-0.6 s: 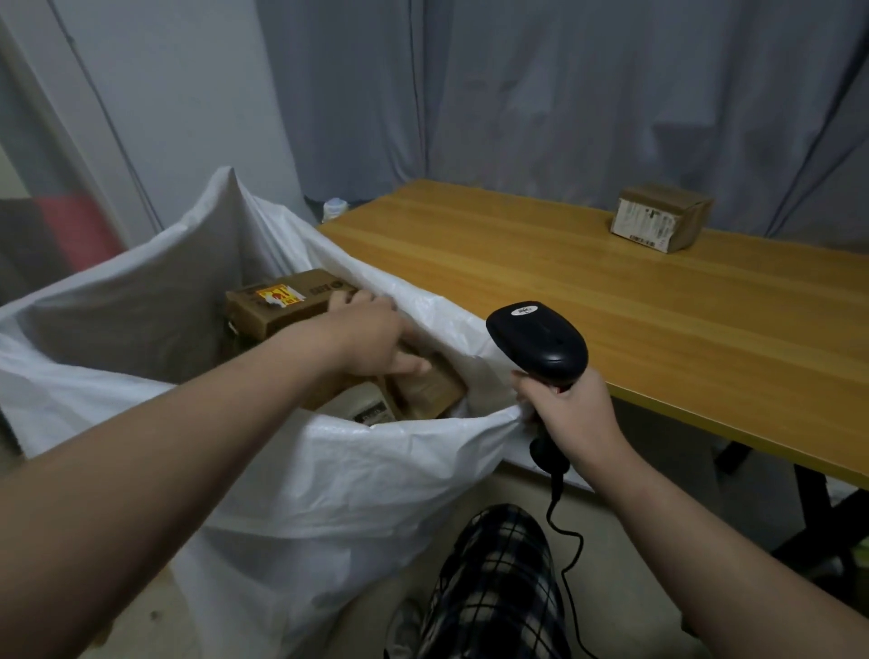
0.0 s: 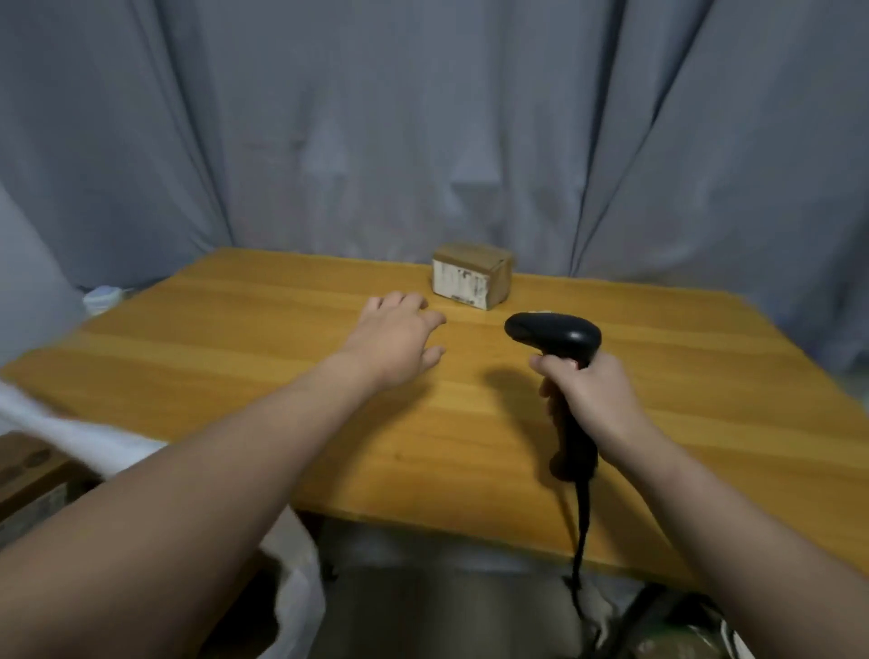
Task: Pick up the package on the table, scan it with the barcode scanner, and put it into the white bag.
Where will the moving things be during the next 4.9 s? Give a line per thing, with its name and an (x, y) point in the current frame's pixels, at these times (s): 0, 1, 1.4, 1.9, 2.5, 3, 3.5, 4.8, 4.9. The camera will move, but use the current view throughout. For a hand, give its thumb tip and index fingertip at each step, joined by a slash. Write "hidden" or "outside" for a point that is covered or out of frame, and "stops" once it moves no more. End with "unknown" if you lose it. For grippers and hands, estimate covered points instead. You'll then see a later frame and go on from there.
small cardboard box with white shipping label: (471, 276) (486, 307) (453, 397) (455, 402) (452, 390) (432, 384) (320, 402) hidden hidden
black corded barcode scanner: (566, 374) (585, 299) (615, 369) (610, 526) (601, 520) (591, 520) (445, 499) (477, 466) (563, 443)
left hand: (447, 342)/(444, 309) (500, 322)/(513, 267) (453, 414)/(467, 340) (467, 435)/(408, 394) (469, 422)/(402, 383) (450, 414)/(385, 381) (316, 419)/(246, 381) (337, 428)/(320, 382) (419, 409)/(400, 367)
right hand: (528, 357)/(544, 380) (556, 288)/(568, 297) (572, 353)/(583, 363) (556, 520)/(572, 536) (549, 508)/(567, 541) (548, 513)/(554, 514) (383, 516)/(399, 497) (421, 458)/(448, 464) (510, 430)/(533, 444)

